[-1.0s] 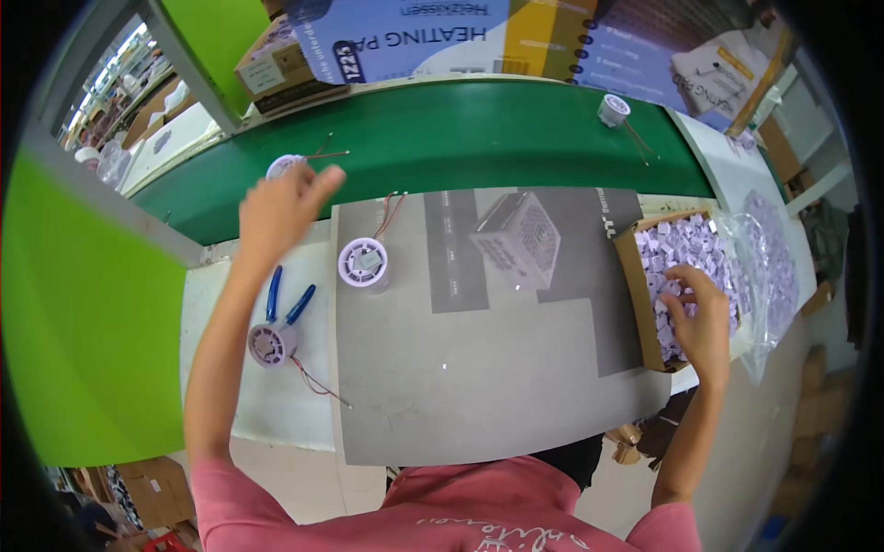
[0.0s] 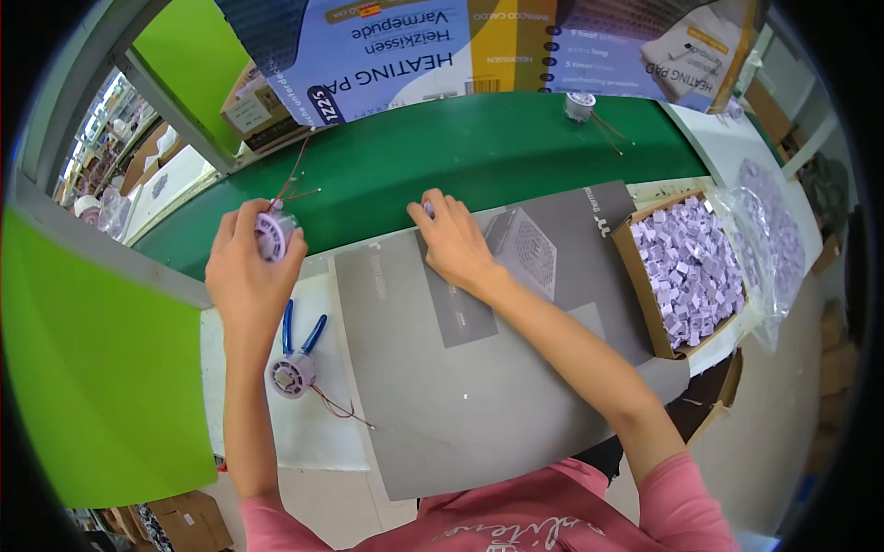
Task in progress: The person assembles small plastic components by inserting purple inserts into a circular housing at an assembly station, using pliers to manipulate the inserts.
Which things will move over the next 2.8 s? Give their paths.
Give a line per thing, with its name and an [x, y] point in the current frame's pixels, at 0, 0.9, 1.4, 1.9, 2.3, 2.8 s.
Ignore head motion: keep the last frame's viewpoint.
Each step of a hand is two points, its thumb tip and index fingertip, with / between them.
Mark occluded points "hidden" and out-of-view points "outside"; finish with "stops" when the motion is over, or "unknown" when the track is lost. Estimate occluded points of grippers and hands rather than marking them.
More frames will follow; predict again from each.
round purple housing with red wires: [272, 236] [350, 306] [393, 341] [396, 332] [401, 339] [396, 340]
small square purple insert: [428, 208] [478, 242] [466, 277] [475, 271] [478, 278] [467, 283]
left hand: [290, 232]/[267, 210] [410, 296]/[410, 299] [413, 279]/[424, 275] [420, 278]/[428, 265] [421, 285]/[441, 288] [422, 289]/[433, 283]
right hand: [434, 237]/[417, 212] [475, 262]/[468, 217] [472, 289]/[456, 260] [486, 279]/[467, 246] [481, 296]/[461, 265] [465, 298]/[461, 259]

